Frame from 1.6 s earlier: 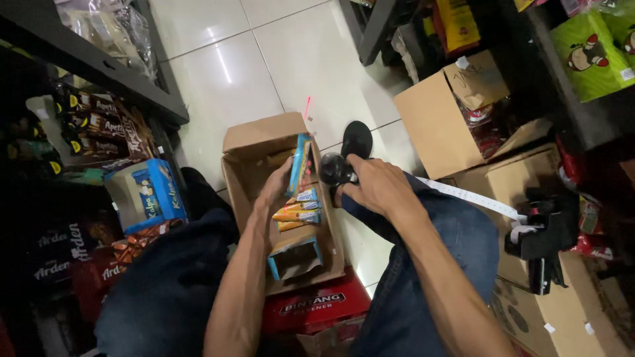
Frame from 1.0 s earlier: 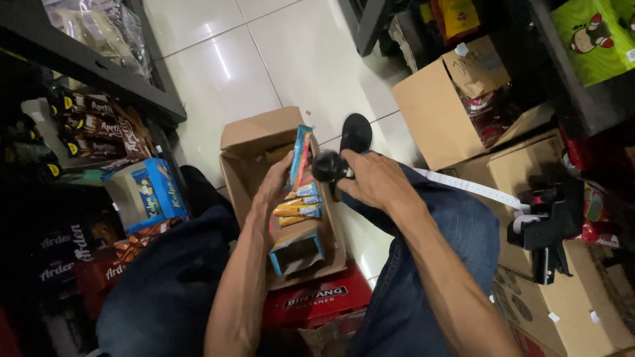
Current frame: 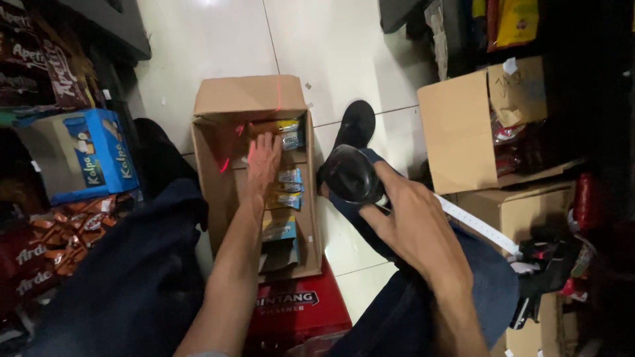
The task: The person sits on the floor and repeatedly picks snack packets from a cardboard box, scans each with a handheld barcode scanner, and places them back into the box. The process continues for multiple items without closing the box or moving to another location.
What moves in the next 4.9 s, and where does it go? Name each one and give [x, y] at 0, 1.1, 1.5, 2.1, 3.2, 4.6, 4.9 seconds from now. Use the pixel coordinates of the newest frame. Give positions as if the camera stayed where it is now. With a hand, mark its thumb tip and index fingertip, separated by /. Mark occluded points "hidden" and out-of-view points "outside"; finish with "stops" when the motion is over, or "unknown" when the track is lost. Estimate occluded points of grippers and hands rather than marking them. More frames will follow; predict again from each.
black handheld barcode scanner: [354, 177] [361, 178] [366, 194] [365, 186] [365, 181] [367, 201] [363, 202]
yellow and blue snack packet: [287, 177] [295, 155] [308, 146] [327, 142] [286, 144] hidden hidden
yellow and blue snack packet: [285, 187] [285, 187] [285, 187] [285, 187] [285, 187] [335, 194] [349, 215]
left hand: [276, 148]/[277, 140] [292, 156]/[296, 159] [296, 141]/[305, 151] [318, 147]/[321, 137] [280, 166]/[284, 158] [316, 158]/[319, 148] [323, 160]/[326, 145]
right hand: [368, 216]/[365, 191] [374, 210]/[379, 181] [377, 223]/[383, 192] [379, 216]/[383, 184] [376, 220]/[381, 195] [381, 227]/[383, 192] [379, 228]/[380, 202]

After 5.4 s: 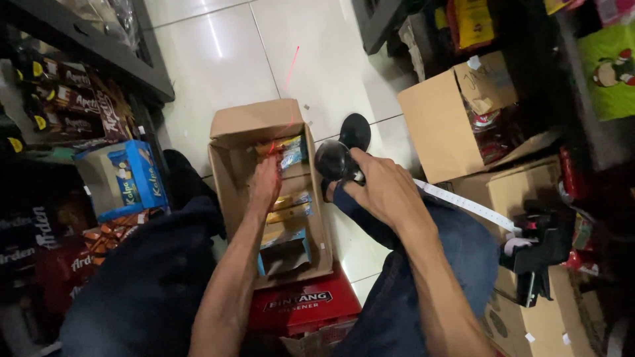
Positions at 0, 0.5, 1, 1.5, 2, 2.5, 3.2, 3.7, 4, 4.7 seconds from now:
yellow and blue snack packet: [290, 201] [290, 201] [292, 200] [294, 186] [291, 158] [304, 153] [279, 155] [278, 156] [278, 156] hidden
yellow and blue snack packet: [288, 213] [288, 213] [288, 213] [288, 213] [288, 213] [288, 213] [288, 213] [288, 213] [293, 212] [290, 171]
left hand: [275, 171]/[278, 157] [285, 165]/[288, 158] [288, 216]/[283, 201] [277, 204]/[276, 197] [283, 149]/[301, 154] [297, 138]/[311, 149] [269, 163]/[271, 156] [283, 170]/[278, 160] [290, 210]/[287, 204] [286, 171]/[292, 173]
right hand: [351, 188]/[351, 172] [349, 190]/[350, 180] [348, 189]/[350, 180] [352, 196]/[354, 180] [358, 192]/[359, 166] [357, 192]/[360, 174] [347, 191]/[349, 169] [349, 189]/[350, 163] [348, 191]/[348, 168] [358, 186]/[361, 159]

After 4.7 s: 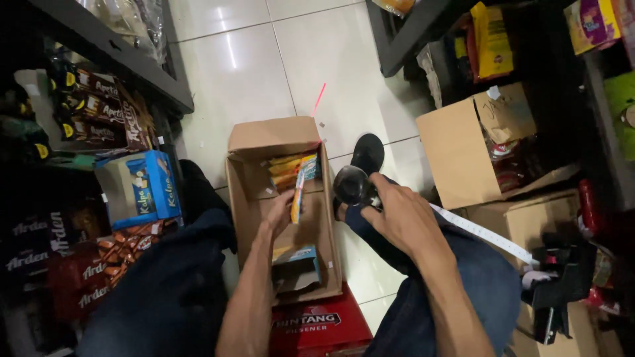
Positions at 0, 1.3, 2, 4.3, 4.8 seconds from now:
black handheld barcode scanner: [355, 186] [359, 185] [350, 188] outside outside
black price label gun: [560, 281] [560, 281] [560, 281] [560, 281] [562, 263]
yellow and blue snack packet: [299, 192] [329, 167] [294, 171] [311, 201] [311, 201]
left hand: [295, 192]/[299, 194] [321, 166]/[322, 169] [286, 182]/[293, 169] unknown
right hand: [367, 213]/[371, 186] [369, 212]/[374, 187] [365, 215]/[365, 188] outside [534, 294]/[575, 291]

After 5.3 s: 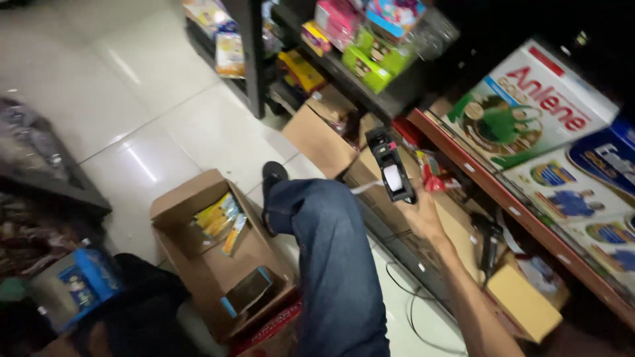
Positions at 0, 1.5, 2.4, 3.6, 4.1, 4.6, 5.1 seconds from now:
black price label gun: [389, 165] [283, 165] [311, 151] [220, 208] [217, 236] [222, 223] [223, 223]
yellow and blue snack packet: hidden hidden hidden [129, 211] [99, 215] [117, 217] [140, 217]
left hand: [119, 316]/[90, 323] [148, 246]/[137, 232] [234, 211]/[231, 206] [96, 210]/[115, 207] [69, 213]/[90, 206] [75, 216]/[109, 207] [99, 205]/[132, 192]
right hand: [391, 197]/[398, 185] [250, 194]/[253, 185] [302, 200]/[295, 191] [221, 251]/[217, 248] [232, 267]/[219, 247] [224, 260]/[222, 252] [228, 259]/[226, 249]

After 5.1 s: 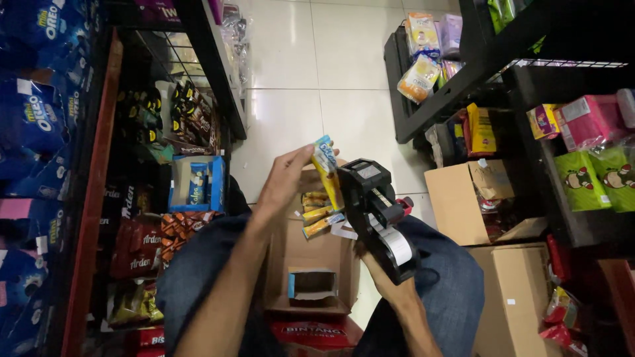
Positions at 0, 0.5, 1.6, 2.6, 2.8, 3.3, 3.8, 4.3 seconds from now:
black price label gun: [377, 218] [368, 218] [428, 193] [448, 211] [444, 210] [452, 204] [479, 221] [460, 211]
yellow and blue snack packet: hidden hidden hidden hidden hidden hidden [313, 210] [329, 192]
yellow and blue snack packet: [327, 171] [340, 168] [330, 213] [318, 269] [320, 272] hidden hidden hidden
left hand: [317, 144]/[330, 146] [328, 163]/[346, 176] [318, 194]/[315, 197] [304, 273]/[308, 268] [311, 276]/[310, 274] [318, 254]/[313, 252] [323, 216]/[326, 208] [327, 196]/[330, 184]
right hand: [362, 251]/[364, 240] [360, 254]/[359, 241] [390, 223]/[379, 228] [409, 216]/[398, 219] [406, 217]/[399, 218] [411, 213]/[398, 216] [426, 238]/[415, 229] [415, 228]/[398, 228]

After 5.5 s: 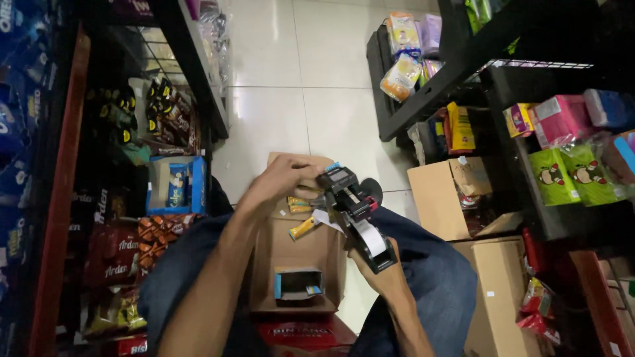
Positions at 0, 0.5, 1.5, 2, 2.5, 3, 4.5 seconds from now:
black price label gun: [356, 216] [359, 220] [423, 199] [431, 201] [439, 189] [463, 215] [350, 225]
yellow and blue snack packet: [328, 174] [326, 171] [308, 269] [300, 272] hidden hidden [308, 291]
yellow and blue snack packet: [306, 227] [306, 227] [306, 227] [306, 227] [306, 227] [304, 214] [321, 180]
left hand: [319, 172]/[327, 173] [319, 165]/[324, 166] [305, 267]/[307, 266] [300, 266]/[301, 267] [306, 273]/[301, 270] [308, 217]/[308, 210] [314, 178]/[317, 190]
right hand: [353, 254]/[353, 240] [354, 257]/[352, 243] [387, 219]/[377, 223] [392, 218]/[385, 220] [397, 213]/[390, 214] [411, 236]/[400, 228] [346, 262]/[348, 256]

